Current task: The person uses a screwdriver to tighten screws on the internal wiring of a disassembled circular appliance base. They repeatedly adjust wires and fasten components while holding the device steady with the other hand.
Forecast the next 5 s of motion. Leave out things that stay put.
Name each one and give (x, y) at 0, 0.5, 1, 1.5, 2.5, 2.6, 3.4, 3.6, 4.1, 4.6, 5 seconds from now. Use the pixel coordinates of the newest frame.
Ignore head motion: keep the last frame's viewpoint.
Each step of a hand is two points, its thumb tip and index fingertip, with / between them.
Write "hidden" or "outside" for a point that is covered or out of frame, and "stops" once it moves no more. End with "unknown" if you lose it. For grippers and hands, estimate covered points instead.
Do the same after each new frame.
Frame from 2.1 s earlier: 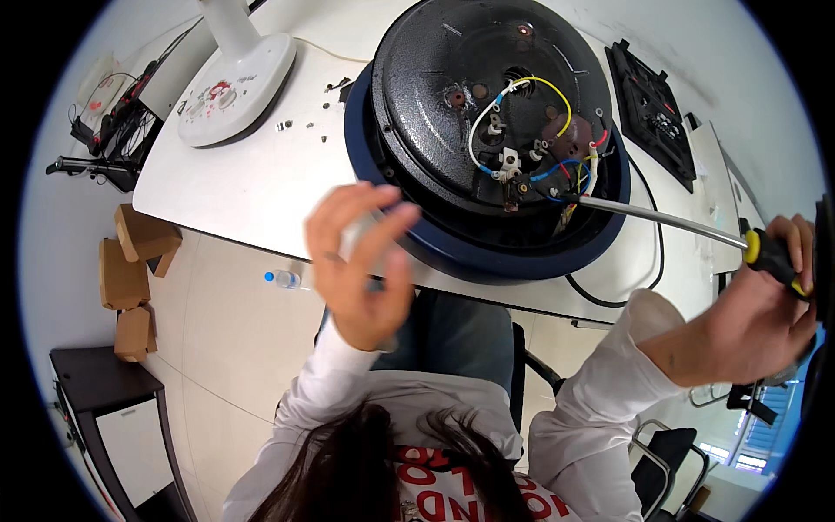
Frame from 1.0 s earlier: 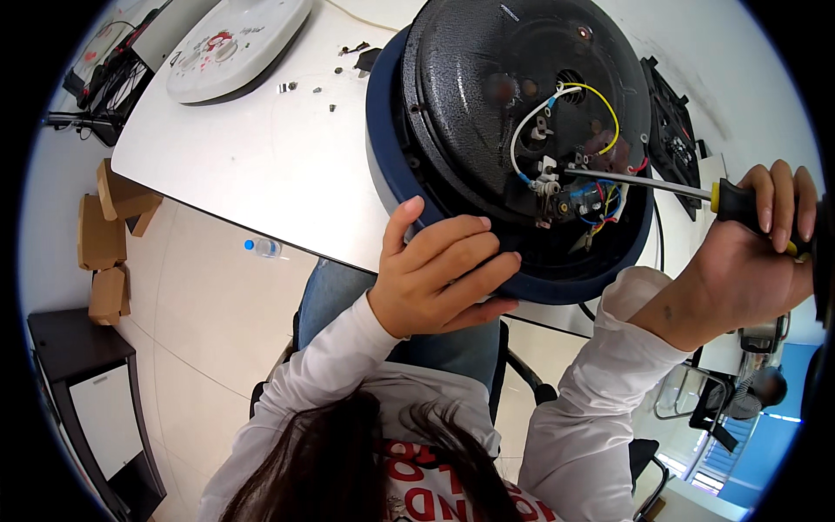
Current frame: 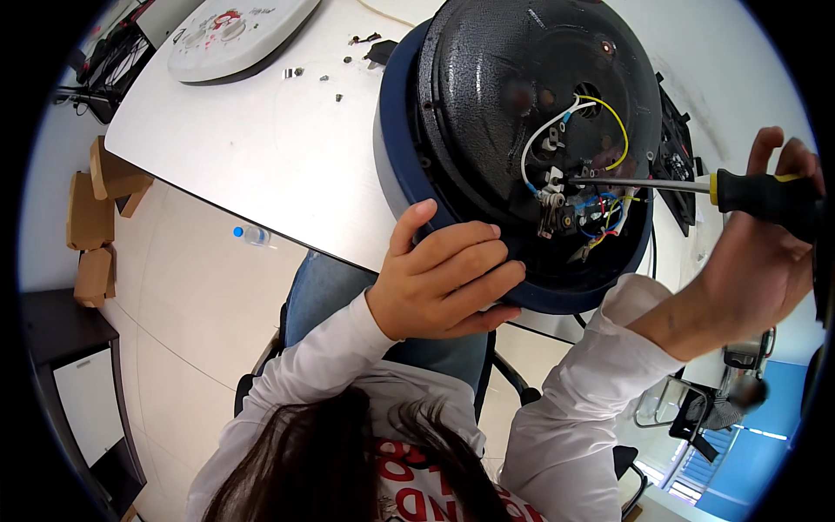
black and yellow screwdriver: (710, 187) (696, 215) (695, 210) (694, 222) (687, 223) (686, 216) (679, 195) (689, 192) (687, 200) (700, 176) (698, 182)
left hand: (512, 307)/(509, 273) (512, 308)/(514, 276) (517, 31)/outside (552, 38)/outside stops

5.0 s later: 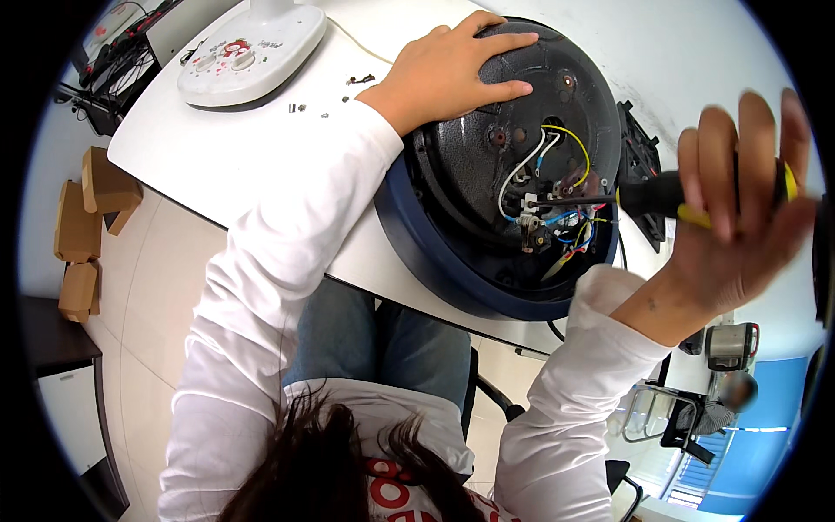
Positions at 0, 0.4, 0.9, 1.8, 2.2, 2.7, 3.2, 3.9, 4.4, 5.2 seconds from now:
black and yellow screwdriver: (624, 197) (633, 226) (638, 184) (633, 189) (643, 198) (643, 195) (641, 187) (645, 187) (642, 189) (651, 194)

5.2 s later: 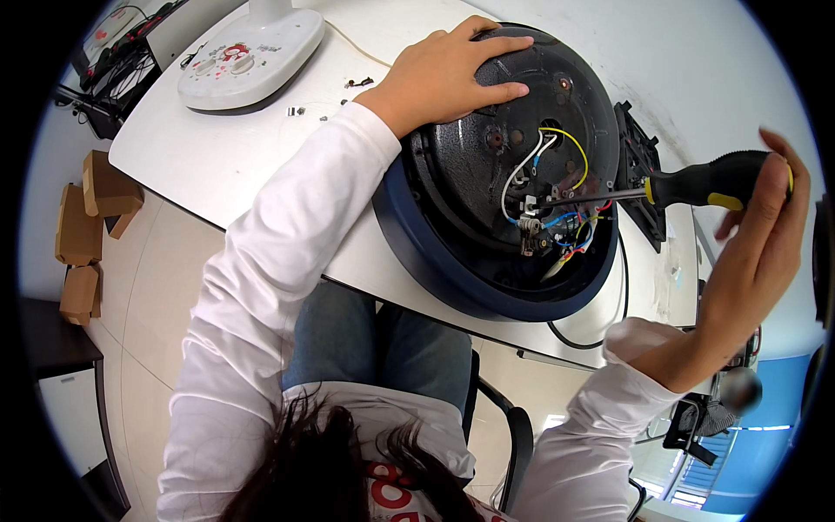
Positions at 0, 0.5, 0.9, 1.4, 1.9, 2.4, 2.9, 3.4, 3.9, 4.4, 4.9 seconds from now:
black and yellow screwdriver: (650, 191) (657, 203) (662, 209) (654, 198) (687, 182) (692, 184) (709, 178) (688, 188) (679, 199) (683, 195) (681, 220)
right hand: (770, 163)/(761, 134) (763, 218)/(748, 185) (750, 221)/(748, 203) (746, 205)/(743, 159) (754, 196)/(749, 138) (761, 203)/(753, 142) (748, 207)/(744, 165) (743, 216)/(742, 172) (739, 211)/(741, 170) (728, 228)/(731, 176) (733, 233)/(741, 171)

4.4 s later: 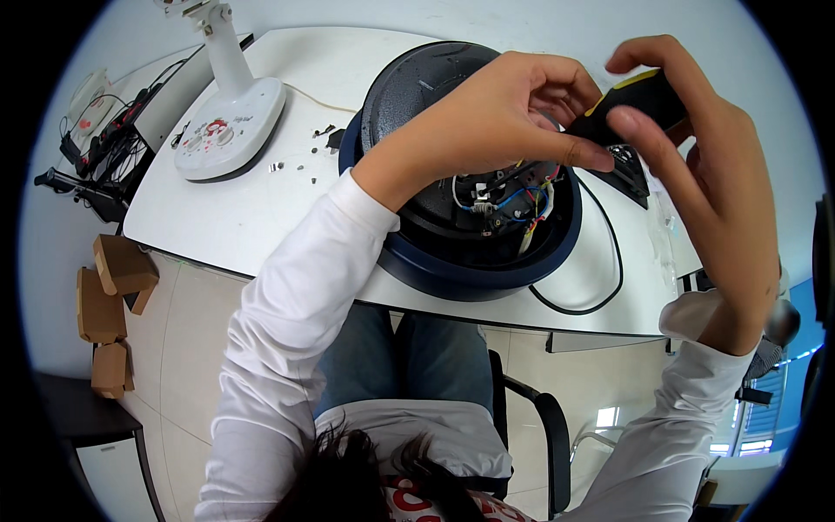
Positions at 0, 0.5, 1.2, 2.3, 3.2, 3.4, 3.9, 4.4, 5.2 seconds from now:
black and yellow screwdriver: (584, 128) (590, 149) (587, 153) (574, 132) (578, 152) (578, 152) (586, 156) (589, 158) (596, 160)
left hand: (605, 169)/(605, 119) (600, 187)/(596, 141) (596, 190)/(610, 142) (583, 169)/(581, 134) (519, 177)/(533, 158) (480, 173)/(494, 166) (474, 186)/(489, 183) (477, 187)/(488, 186) (479, 192)/(487, 187)
right hand: (630, 134)/(616, 89) (633, 134)/(625, 79) (641, 126)/(643, 103) (639, 126)/(612, 51) (636, 126)/(636, 51) (644, 134)/(648, 63) (655, 142)/(661, 82) (669, 153)/(674, 86) (674, 154)/(680, 91)

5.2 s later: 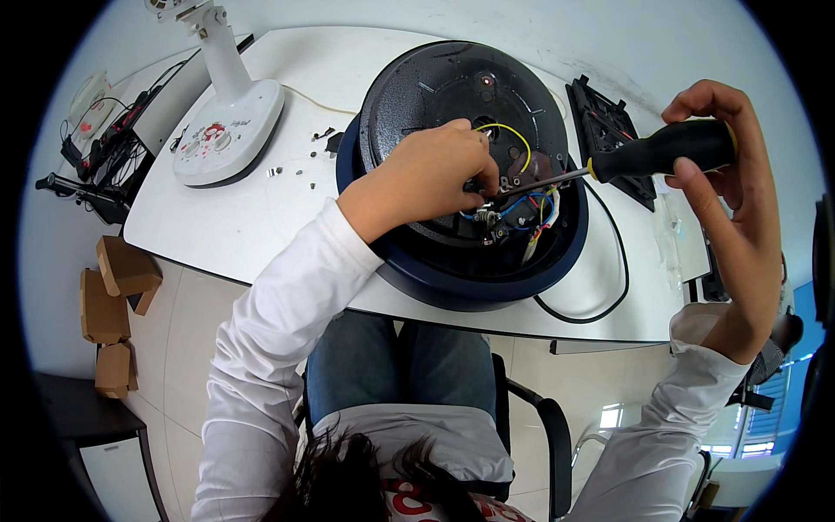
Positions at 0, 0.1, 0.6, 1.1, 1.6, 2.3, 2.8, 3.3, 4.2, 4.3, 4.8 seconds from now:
black and yellow screwdriver: (596, 167) (598, 168) (608, 169) (634, 180) (616, 193) (587, 193) (584, 203) (659, 153) (625, 228) (626, 225) (599, 217)
small metal screw: hidden hidden (481, 198) (501, 189) (345, 135) (281, 189) stops
left hand: (476, 198)/(484, 192) (476, 199)/(484, 192) (475, 198)/(485, 191) (480, 185)/(486, 176) (343, 141)/(337, 143) (283, 197)/(281, 192) (272, 194)/(274, 185) (261, 187)/(257, 178) (451, 233)/(460, 209) (451, 225)/(460, 198) (460, 227)/(462, 211)
right hand: (680, 161)/(686, 93) (679, 162)/(688, 95) (697, 167)/(706, 99) (714, 185)/(725, 127) (696, 197)/(711, 147) (673, 187)/(687, 135) (672, 193)/(682, 141) (737, 189)/(748, 148) (729, 232)/(723, 183) (730, 235)/(724, 187) (703, 235)/(699, 182)

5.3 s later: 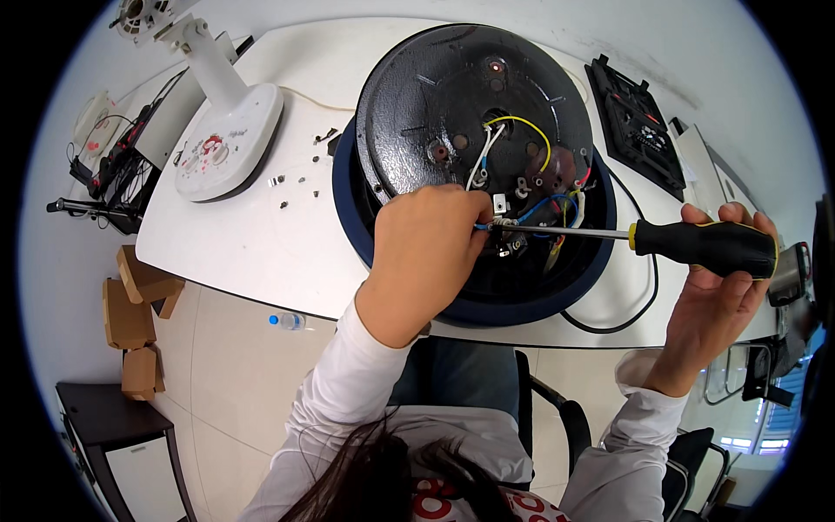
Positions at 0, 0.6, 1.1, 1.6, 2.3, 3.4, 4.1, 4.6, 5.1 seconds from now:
black and yellow screwdriver: (634, 236) (654, 246) (659, 236) (701, 219) (709, 211) (673, 210) stops
wired metal thermostat switch: (504, 228) (503, 229) (505, 222) (512, 213) (526, 207) (501, 218) stops
left hand: (477, 232)/(480, 218) (477, 233)/(479, 217) (483, 230)/(484, 213) (489, 217)/(490, 200) (505, 199)/(519, 175) (475, 210)/(480, 196) stops
right hand: (744, 282)/(746, 204) (762, 297)/(764, 219) (763, 285)/(766, 218) (782, 279)/(784, 223) (782, 280)/(782, 221) (762, 257)/(755, 207) unknown

